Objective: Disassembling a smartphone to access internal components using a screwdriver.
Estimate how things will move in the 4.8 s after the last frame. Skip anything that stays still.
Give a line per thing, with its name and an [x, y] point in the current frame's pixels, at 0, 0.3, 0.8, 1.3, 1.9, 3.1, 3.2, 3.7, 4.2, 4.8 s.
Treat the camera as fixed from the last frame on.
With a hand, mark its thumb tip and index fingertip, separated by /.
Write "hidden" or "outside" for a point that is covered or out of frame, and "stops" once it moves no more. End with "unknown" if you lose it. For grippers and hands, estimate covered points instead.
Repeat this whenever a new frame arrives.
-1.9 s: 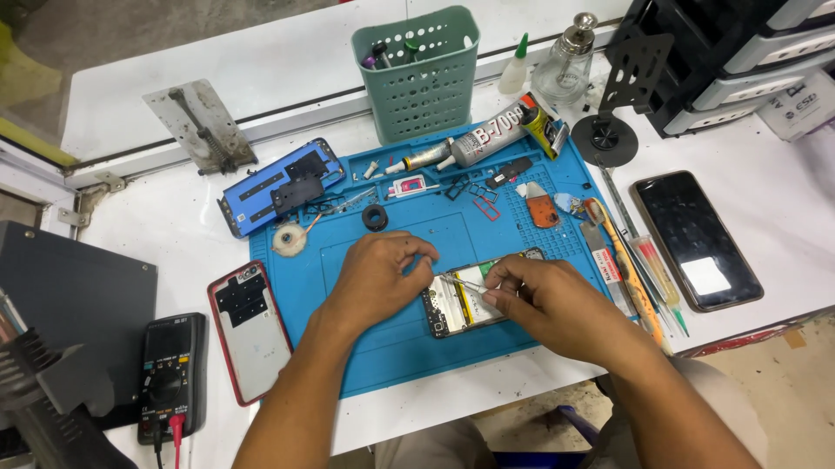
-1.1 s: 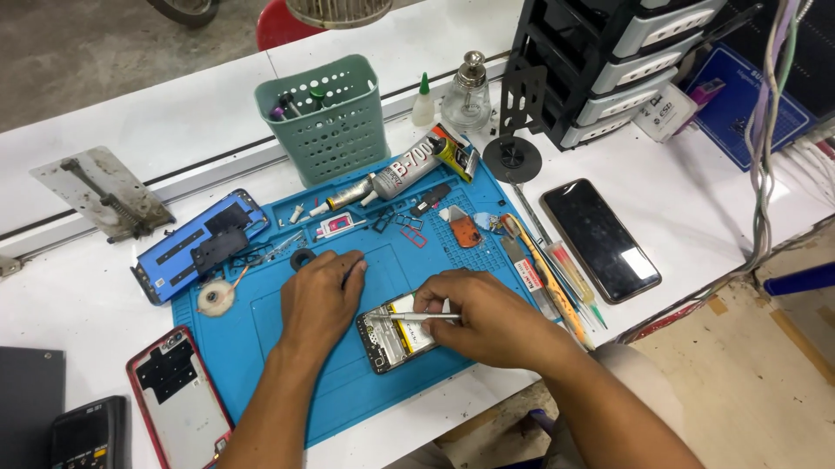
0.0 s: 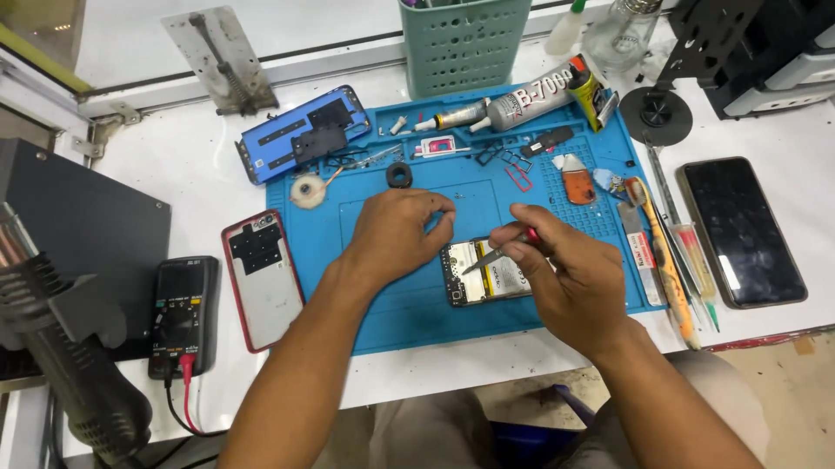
silver precision screwdriver with red cap: [497, 254] [470, 262] [466, 259] [448, 256] [445, 253] [458, 256] [462, 251] [455, 260] [463, 252] [460, 255]
left hand: [445, 212]/[453, 210] [435, 214]/[445, 218] [435, 215]/[443, 222] [440, 218]/[443, 219] [443, 221]/[438, 226] [439, 221]/[437, 230] [440, 217]/[438, 230] [440, 214]/[432, 230] [434, 244]/[440, 244] [422, 280]/[438, 279]
right hand: [511, 240]/[515, 203] [479, 251]/[476, 214] [468, 254]/[462, 217] [441, 268]/[436, 228] [442, 271]/[427, 237] [447, 268]/[442, 214] [452, 262]/[449, 212] [449, 270]/[437, 227] [452, 265]/[450, 216] [454, 260]/[446, 223]

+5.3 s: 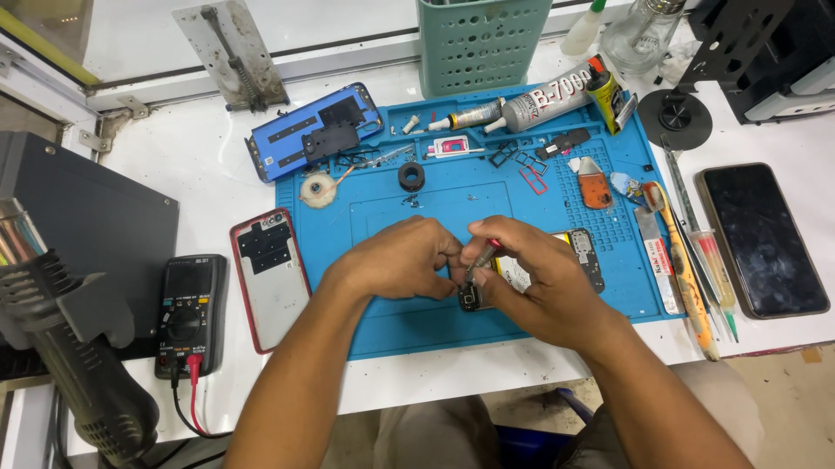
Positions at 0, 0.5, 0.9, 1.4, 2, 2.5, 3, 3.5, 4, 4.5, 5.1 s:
silver precision screwdriver with red cap: [481, 259] [480, 263] [485, 258] [489, 255] [485, 262] [487, 261] [491, 256] [498, 240] [487, 245] hidden hidden
left hand: [444, 288]/[454, 289] [444, 289]/[451, 285] [441, 289]/[448, 285] [442, 292]/[450, 292] [447, 294]/[454, 292] [448, 294]/[456, 292] [448, 291]/[454, 293] [429, 248]/[444, 249] [434, 239]/[446, 237] [454, 202]/[460, 198] [460, 199]/[465, 194]
right hand: [469, 271]/[465, 225] [471, 274]/[463, 229] [503, 253]/[479, 214] [480, 262]/[476, 220] [473, 273]/[471, 227] [477, 272]/[476, 219] [480, 267]/[488, 209] [487, 251]/[503, 198] [475, 253]/[488, 205] [433, 307]/[405, 293] [430, 308]/[409, 288]

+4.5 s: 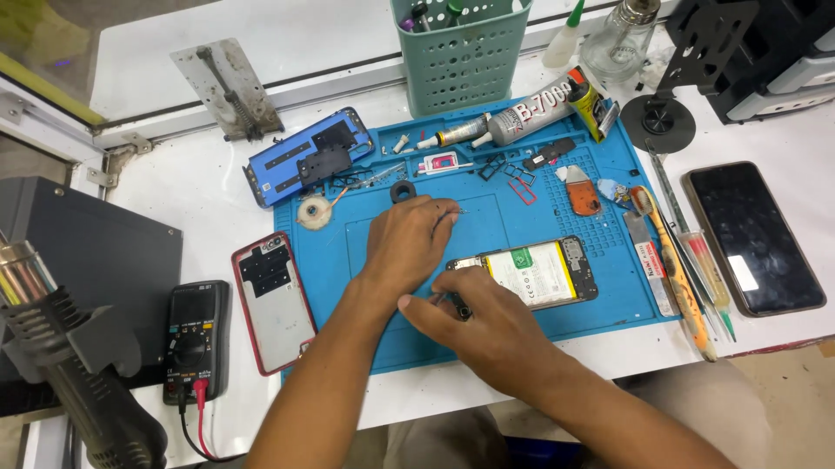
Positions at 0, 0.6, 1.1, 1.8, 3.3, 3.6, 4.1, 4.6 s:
silver precision screwdriver with red cap: hidden hidden hidden [460, 255] [480, 252] [479, 258] [480, 255] [471, 248]
left hand: [448, 217]/[454, 213] [454, 214]/[459, 209] [447, 223]/[452, 214] [442, 263]/[456, 252] [442, 283]/[448, 283] stops
right hand: [432, 320]/[402, 307] [429, 321]/[406, 303] [441, 285]/[437, 250] [457, 264]/[449, 226] [470, 261]/[476, 209] [463, 264]/[474, 222] [472, 256]/[477, 212] [460, 256]/[461, 210]

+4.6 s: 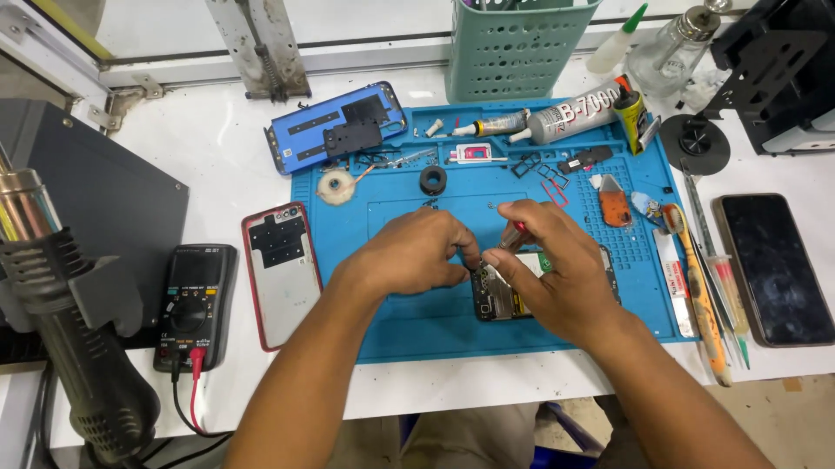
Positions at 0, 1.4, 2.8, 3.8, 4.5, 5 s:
silver precision screwdriver with red cap: [506, 242] [506, 249] [507, 254] [513, 252] [518, 248] [523, 249]
right hand: [491, 249]/[502, 201] [488, 265]/[501, 211] [500, 262]/[509, 217] [507, 263]/[525, 210] [510, 262]/[537, 207] [515, 259]/[545, 202]

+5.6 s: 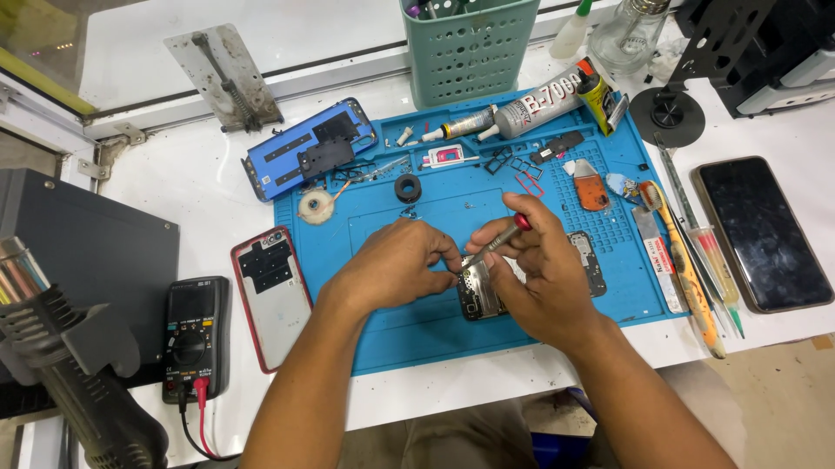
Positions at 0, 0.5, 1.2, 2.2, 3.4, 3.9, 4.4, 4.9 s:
silver precision screwdriver with red cap: [494, 244] [499, 241] [578, 206] [507, 228] [481, 236] [491, 221] [481, 227] [480, 231]
left hand: [440, 281]/[450, 280] [443, 279]/[451, 283] [443, 220]/[451, 219] [446, 258]/[447, 263] [439, 266]/[452, 264] stops
right hand: [490, 256]/[509, 195] [491, 256]/[510, 194] [565, 211]/[649, 161] [501, 237]/[538, 174] [470, 245]/[473, 198] [477, 233]/[487, 182] [472, 232]/[476, 188] [473, 240]/[474, 197]

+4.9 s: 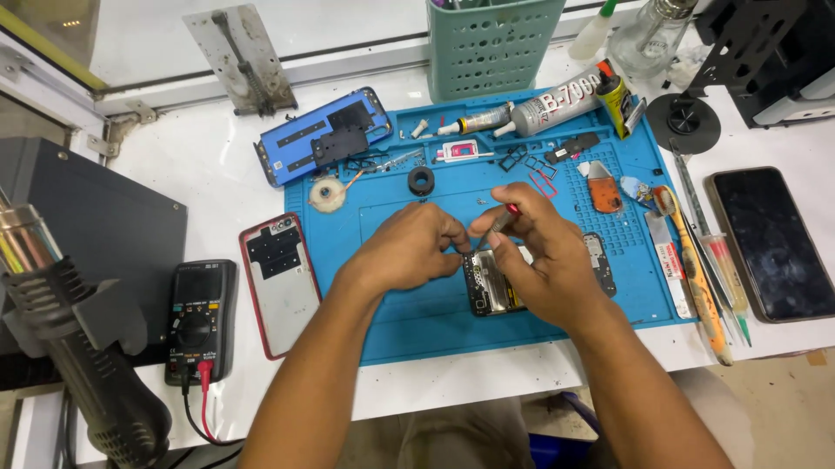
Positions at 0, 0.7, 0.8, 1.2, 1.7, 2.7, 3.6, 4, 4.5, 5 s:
silver precision screwdriver with red cap: [496, 227] [497, 227] [499, 229] [504, 227] [495, 232] [502, 231] [504, 232] [507, 233] [514, 232] [520, 230]
left hand: [449, 261]/[461, 262] [458, 253]/[464, 263] [456, 255]/[462, 265] [452, 255]/[458, 265] [453, 254]/[464, 260] [455, 255]/[461, 263] [450, 259]/[465, 257] [453, 260]/[470, 256] [458, 262]/[473, 253] [456, 247]/[469, 246]
right hand: [488, 235]/[493, 192] [495, 236]/[493, 191] [496, 236]/[497, 189] [495, 237]/[502, 188] [480, 244]/[488, 196] [500, 238]/[509, 193] [491, 245]/[516, 193] [498, 245]/[518, 193] [504, 245]/[530, 186] [510, 243]/[544, 182]

